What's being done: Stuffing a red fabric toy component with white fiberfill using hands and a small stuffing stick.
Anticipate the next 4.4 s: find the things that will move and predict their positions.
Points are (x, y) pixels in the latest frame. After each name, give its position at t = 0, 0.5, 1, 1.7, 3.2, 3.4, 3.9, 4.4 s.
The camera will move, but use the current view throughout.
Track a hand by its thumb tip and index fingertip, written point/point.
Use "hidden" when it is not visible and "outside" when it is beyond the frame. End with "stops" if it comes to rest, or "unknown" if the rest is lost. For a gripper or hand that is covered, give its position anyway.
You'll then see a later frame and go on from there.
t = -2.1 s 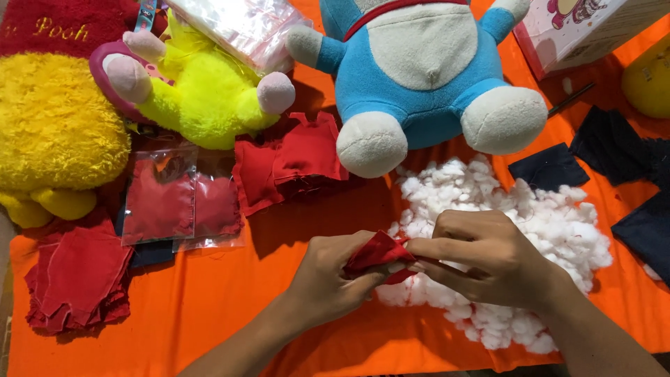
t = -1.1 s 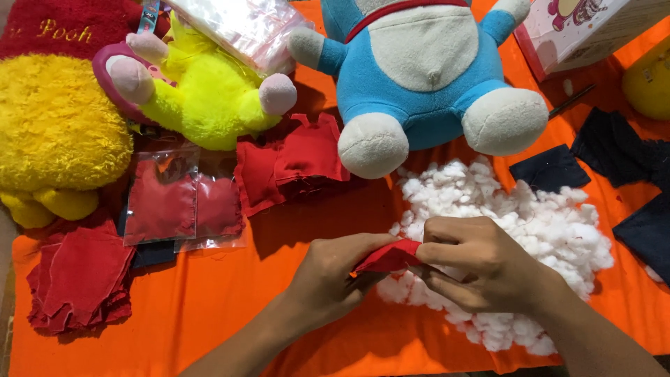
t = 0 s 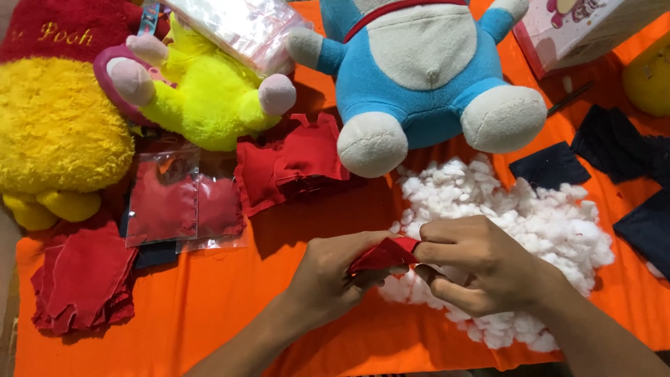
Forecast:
left hand: (392, 269)/(397, 235) (396, 272)/(388, 257) (397, 268)/(387, 262) (394, 258)/(381, 257) (390, 258)/(401, 238) (386, 261)/(396, 238) (383, 264)/(396, 238) (391, 266)/(399, 233)
right hand: (427, 271)/(425, 275) (412, 276)/(391, 256) (415, 283)/(392, 253) (437, 231)/(425, 216) (412, 255)/(398, 251) (412, 262)/(406, 239) (415, 263)/(411, 242) (427, 246)/(401, 239)

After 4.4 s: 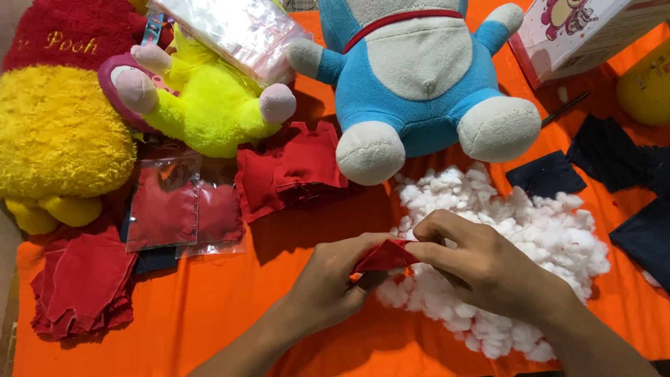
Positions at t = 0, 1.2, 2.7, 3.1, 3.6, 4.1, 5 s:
red fabric pouch: (385, 257) (380, 243) (385, 261) (384, 263) (384, 266) (383, 267) (385, 275)
left hand: (390, 272)/(398, 239) (378, 260)/(377, 234) (393, 275)/(394, 244) (389, 273)/(395, 249) (386, 277)/(395, 247) (389, 277)/(398, 257) (389, 280)/(399, 269)
right hand: (426, 252)/(400, 245) (433, 246)/(442, 249) (416, 275)/(404, 257) (410, 290)/(401, 279) (402, 295)/(403, 284) (404, 295)/(403, 281) (414, 292)/(398, 282)

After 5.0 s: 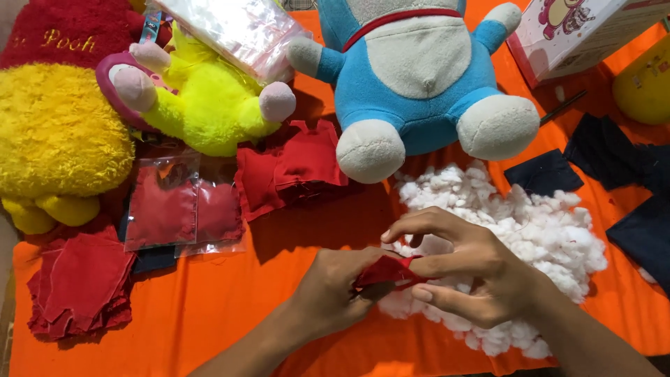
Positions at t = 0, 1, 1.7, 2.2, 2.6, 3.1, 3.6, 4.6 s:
red fabric pouch: (385, 272) (378, 254) (381, 257) stops
left hand: (389, 278)/(399, 267) (377, 264)/(377, 240) (386, 266)/(382, 245) (386, 267)/(385, 246) stops
right hand: (415, 288)/(399, 279) (407, 252)/(391, 232) (422, 249)/(403, 230) (416, 248)/(410, 227) (413, 247)/(404, 226) (420, 243)/(406, 225) (418, 239)/(417, 230) (417, 241)/(410, 224)

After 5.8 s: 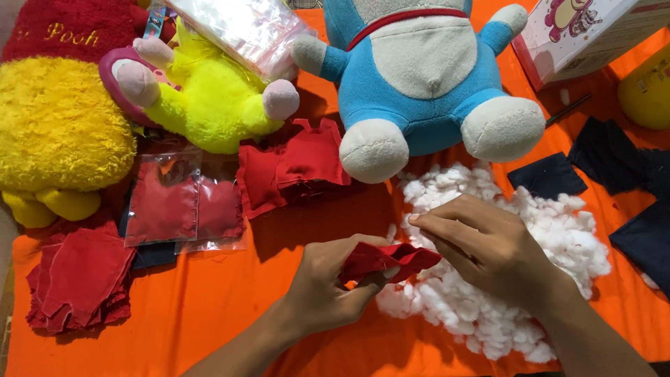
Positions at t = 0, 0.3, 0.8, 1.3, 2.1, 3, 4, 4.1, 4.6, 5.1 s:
left hand: (393, 271)/(392, 251) (392, 270)/(390, 251) (393, 269)/(390, 255) (394, 271)/(392, 257) (399, 274)/(396, 259) (396, 279)/(399, 263) (398, 280)/(396, 262) (398, 278)/(396, 264) (401, 280)/(400, 264) (395, 276)/(399, 255)
right hand: (428, 234)/(414, 219) (446, 227)/(421, 213) (424, 251)/(437, 238) (434, 241)/(425, 222) (423, 262)/(419, 249) (419, 278)/(408, 264) (414, 281)/(400, 263) (416, 280)/(401, 261) (417, 277)/(402, 265) (429, 271)/(405, 268)

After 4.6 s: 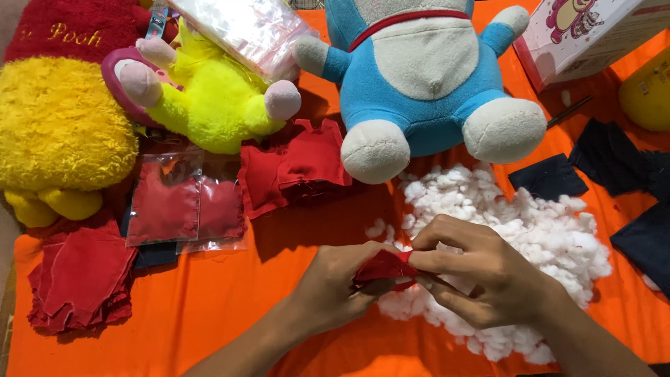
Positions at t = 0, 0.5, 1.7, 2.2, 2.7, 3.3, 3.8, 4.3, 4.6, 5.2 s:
red fabric pouch: (383, 268) (385, 264) (388, 259) (392, 251) (383, 243) stops
left hand: (402, 281)/(402, 265) (396, 277)/(400, 256) (406, 279)/(401, 244) (402, 269)/(401, 248) (391, 257)/(389, 231) stops
right hand: (419, 279)/(404, 266) (431, 273)/(407, 269) (432, 258)/(418, 252) (449, 244)/(438, 228) (428, 234)/(421, 222) (430, 230)/(417, 219) (434, 229)/(427, 206) (425, 232)/(425, 225) stops

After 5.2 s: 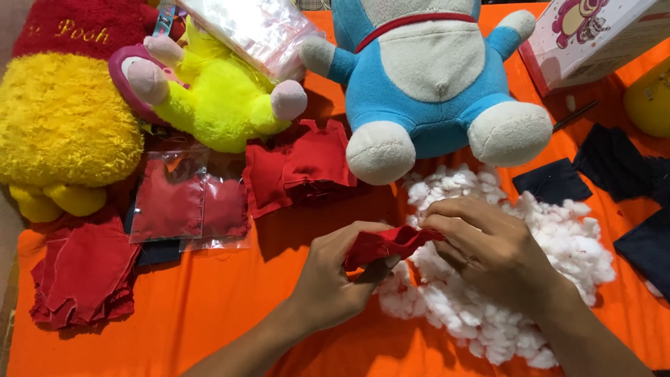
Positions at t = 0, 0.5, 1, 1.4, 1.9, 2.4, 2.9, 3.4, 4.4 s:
red fabric pouch: (388, 245) (389, 244) (389, 245) (389, 244) (387, 253) (382, 265) (382, 267) (376, 256) (361, 243)
left hand: (397, 261)/(396, 234) (396, 259)/(396, 234) (397, 260)/(396, 235) (395, 258)/(395, 234) (408, 271)/(400, 236) (412, 278)/(408, 245) (410, 282)/(402, 265) (410, 281)/(405, 265) (398, 261)/(394, 249)
right hand: (430, 234)/(426, 223) (435, 228)/(425, 215) (432, 237)/(430, 229) (440, 232)/(430, 219) (437, 241)/(426, 230) (421, 264)/(419, 243) (421, 274)/(414, 254) (426, 258)/(430, 245) (444, 240)/(418, 207)

